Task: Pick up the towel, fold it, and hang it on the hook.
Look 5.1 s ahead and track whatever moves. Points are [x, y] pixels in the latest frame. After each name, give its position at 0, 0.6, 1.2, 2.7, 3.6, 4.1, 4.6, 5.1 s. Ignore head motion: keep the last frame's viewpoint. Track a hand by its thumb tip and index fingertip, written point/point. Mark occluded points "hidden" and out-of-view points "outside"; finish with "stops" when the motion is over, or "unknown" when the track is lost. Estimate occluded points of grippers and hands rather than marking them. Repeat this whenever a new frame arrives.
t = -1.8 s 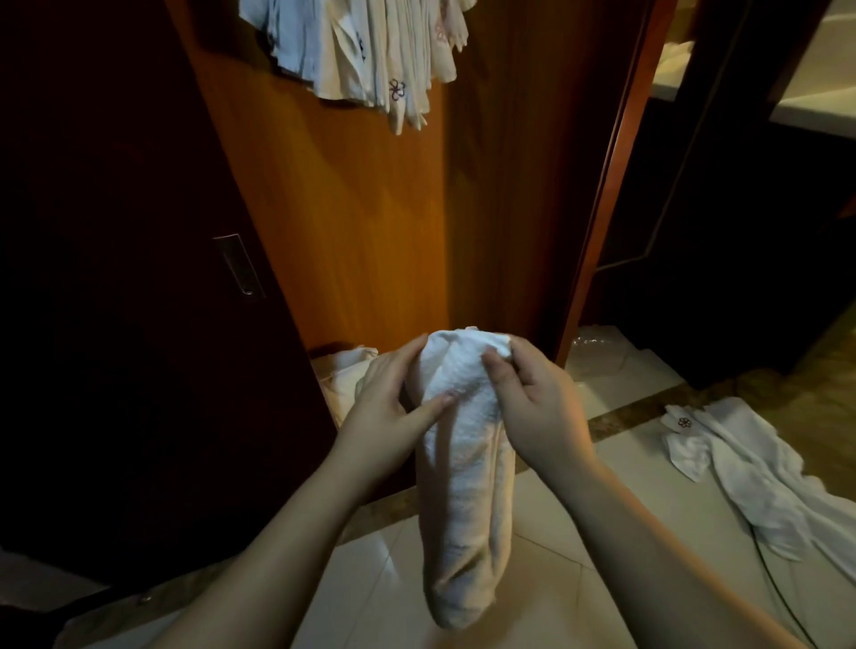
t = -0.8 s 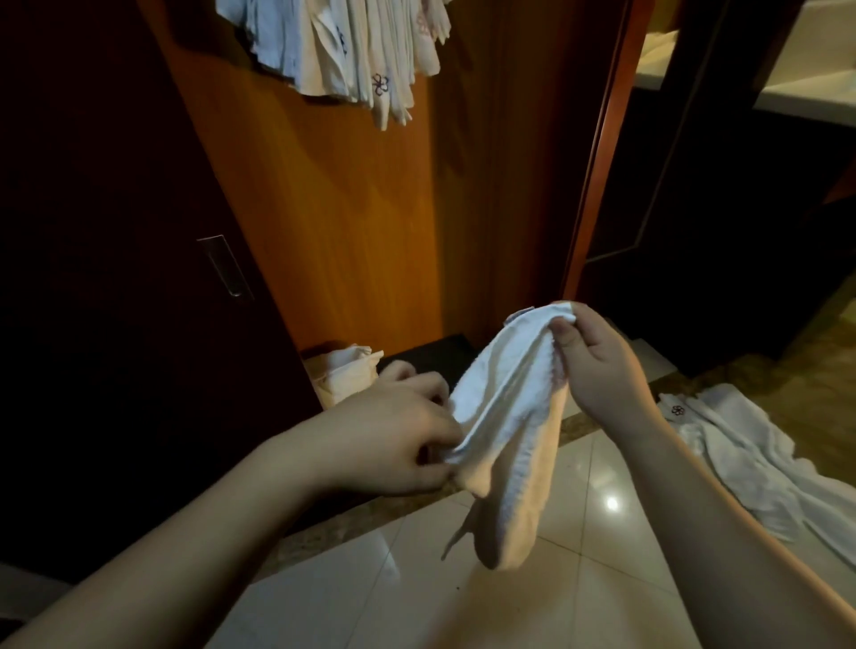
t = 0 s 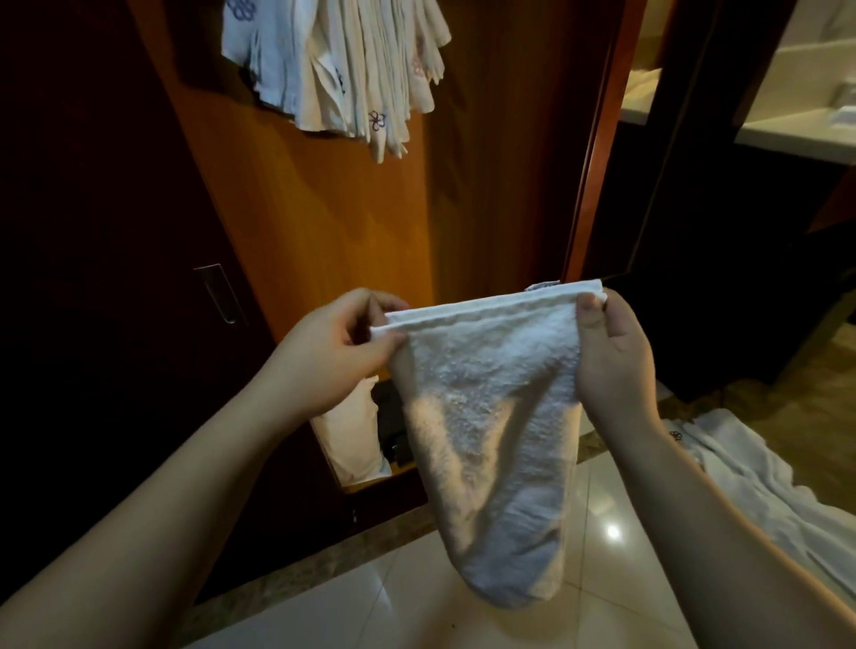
white towel with red flower: [495, 428] [480, 374] [469, 383] [444, 476] hidden hidden [446, 406] [451, 423]
left hand: [404, 330]/[389, 341] [436, 289]/[426, 258] [374, 263]/[409, 293] [400, 415]/[420, 408] unknown
right hand: [589, 282]/[554, 289] [642, 176]/[592, 185] [615, 219]/[573, 229] [475, 410]/[461, 408] unknown

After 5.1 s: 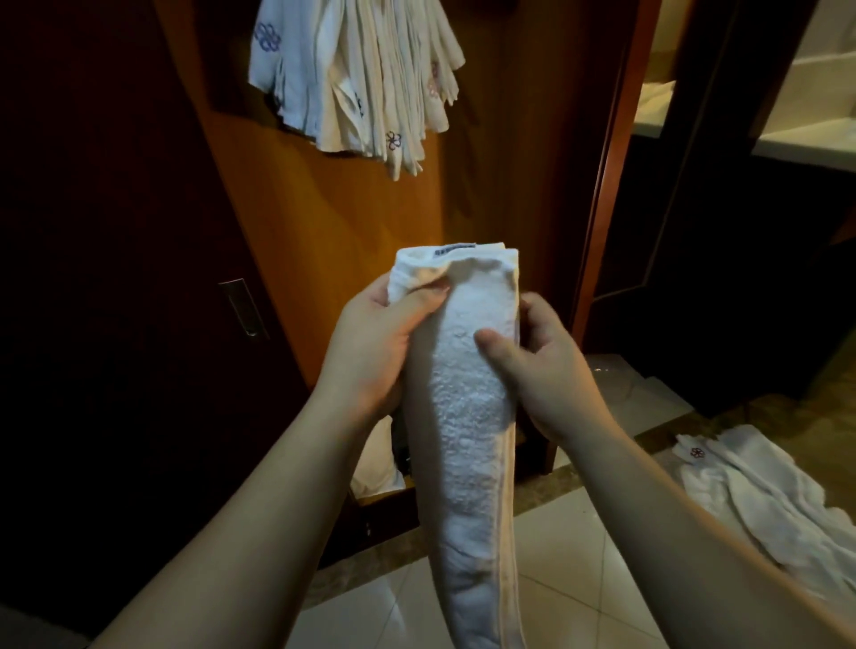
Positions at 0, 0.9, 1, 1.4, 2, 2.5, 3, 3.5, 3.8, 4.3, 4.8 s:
white towel with red flower: [465, 435] [458, 356] [460, 354] [430, 378] [417, 360] [434, 355] [425, 368] [417, 392] [427, 403] [439, 380] [439, 273]
left hand: [443, 288]/[448, 269] [409, 191]/[413, 173] [411, 182]/[414, 165] [422, 192]/[431, 177] [371, 165]/[370, 157] [401, 162]/[399, 152] [359, 142]/[356, 149] [338, 191]/[324, 203] [330, 220]/[318, 232] [355, 309]/[375, 326] [464, 323]/[424, 293]
right hand: [470, 336]/[476, 305] [463, 371]/[468, 359] [458, 390]/[467, 365] [449, 348]/[441, 335] [439, 376]/[422, 357] [457, 378]/[469, 393] [461, 402]/[436, 386] [439, 427]/[425, 415] [451, 413]/[435, 418] [460, 284]/[450, 286] [447, 237]/[445, 273]

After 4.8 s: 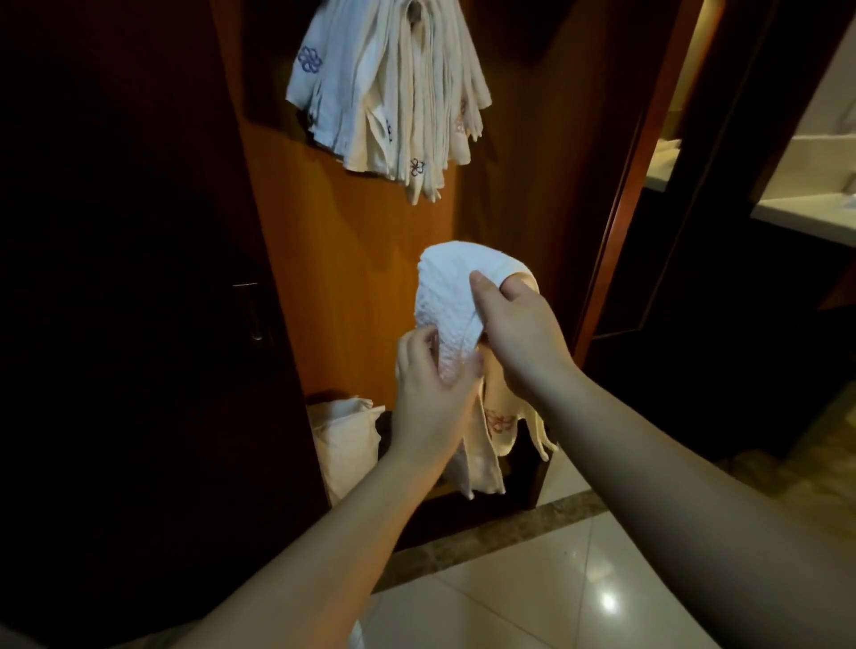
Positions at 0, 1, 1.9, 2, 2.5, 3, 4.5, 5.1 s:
white towel with red flower: [461, 301] [461, 319] [505, 281] [507, 283] [496, 295] [489, 336] [483, 287] [459, 207]
left hand: [483, 352]/[444, 318] [469, 381]/[462, 383] [404, 422]/[402, 417] [396, 427]/[394, 423] [368, 425]/[378, 407] [317, 413]/[336, 398] [408, 414]/[416, 419] [399, 236]/[453, 230]
right hand: [473, 268]/[466, 301] [496, 273]/[469, 284] [549, 242]/[551, 242] [559, 239]/[564, 240] [562, 235]/[570, 240] [555, 284]/[563, 285] [503, 255]/[514, 239] [478, 210]/[489, 190]

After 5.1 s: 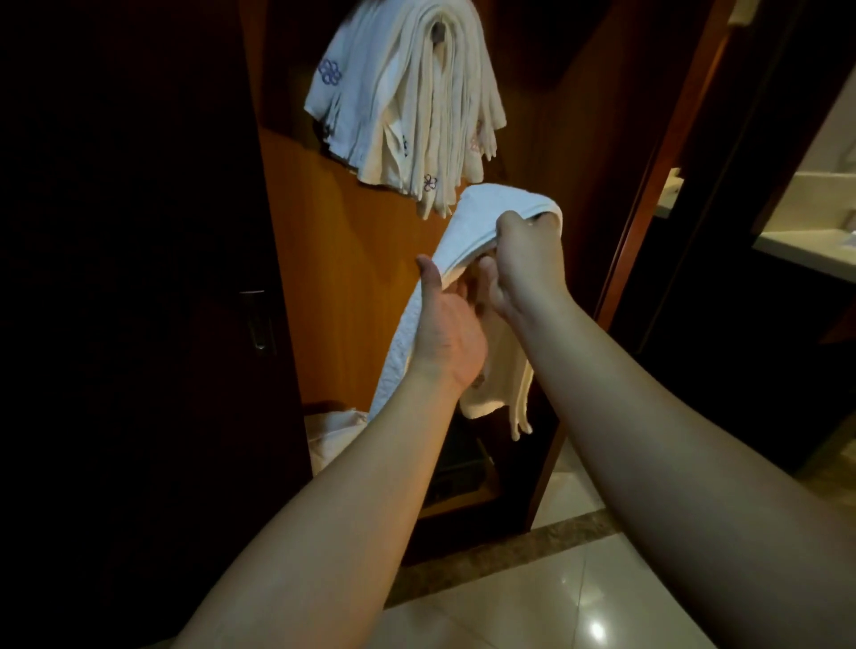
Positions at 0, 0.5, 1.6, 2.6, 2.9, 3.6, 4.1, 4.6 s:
white towel with red flower: [481, 227] [421, 149] outside outside outside outside [359, 70] hidden
left hand: [420, 255]/[474, 250] [397, 142]/[407, 156] outside outside/[379, 23] [343, 8]/[359, 80] [364, 65]/[361, 114] [427, 226]/[423, 229] [533, 414]/[529, 419]
right hand: [500, 232]/[511, 212] [470, 189]/[473, 187] outside outside/[497, 17] [509, 14]/[502, 72] [491, 88]/[479, 120] [489, 241]/[490, 254] [553, 453]/[558, 457]

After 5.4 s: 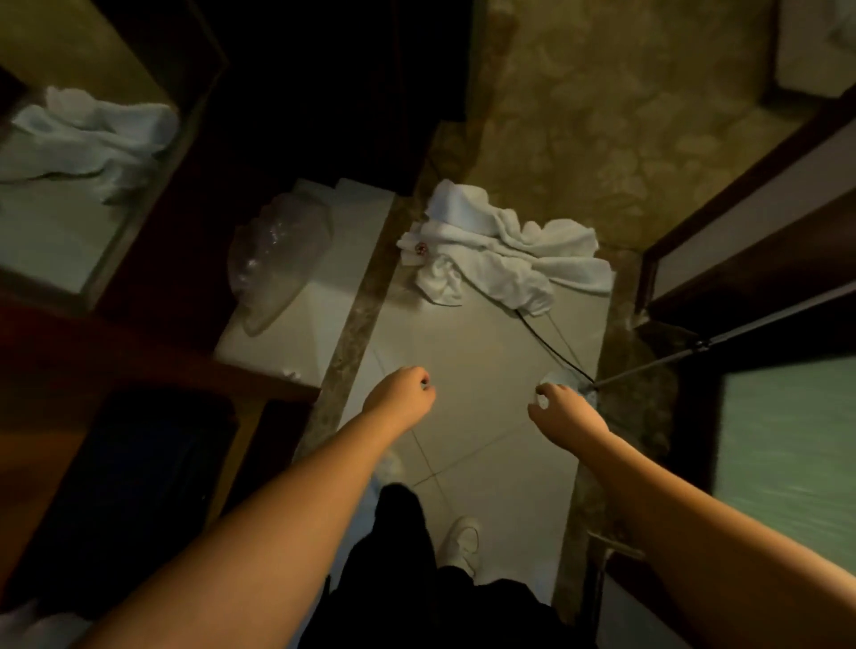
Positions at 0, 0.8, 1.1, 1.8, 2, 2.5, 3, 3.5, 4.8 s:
white towel with dark flower: [511, 227] [511, 227] [511, 227] [550, 258] [547, 261] [537, 251] [553, 207] [569, 128] [518, 132]
left hand: [425, 385]/[421, 392] [486, 237]/[482, 243] [524, 226]/[519, 233] [586, 228]/[595, 225] [584, 236]/[593, 234] [576, 222]/[578, 222] [583, 169]/[584, 170] [605, 41]/[596, 50] outside
right hand: [529, 403]/[538, 388] [562, 276]/[567, 283] [589, 265]/[591, 273] [590, 247]/[595, 244] [586, 248]/[590, 246] [577, 237]/[576, 240] [594, 177]/[597, 185] [630, 36]/[618, 46] unknown

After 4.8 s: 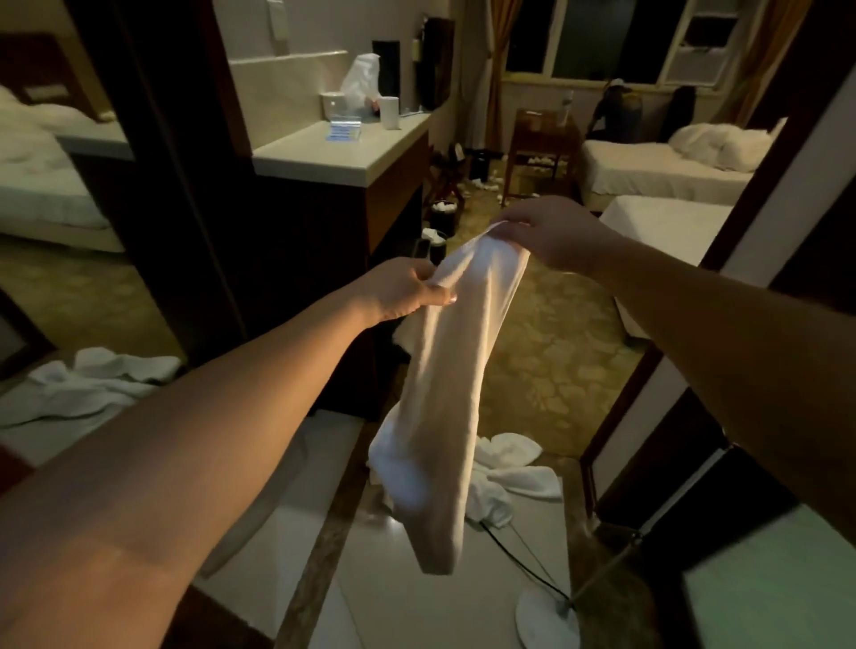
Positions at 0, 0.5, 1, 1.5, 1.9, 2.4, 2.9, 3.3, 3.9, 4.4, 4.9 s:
white towel with dark flower: [444, 395] [401, 526] outside outside outside hidden hidden hidden hidden hidden hidden
left hand: [459, 296]/[451, 296] [253, 514]/[259, 498] outside unknown
right hand: [494, 227]/[487, 230] [541, 341]/[521, 346] [511, 523]/[494, 501] outside unknown

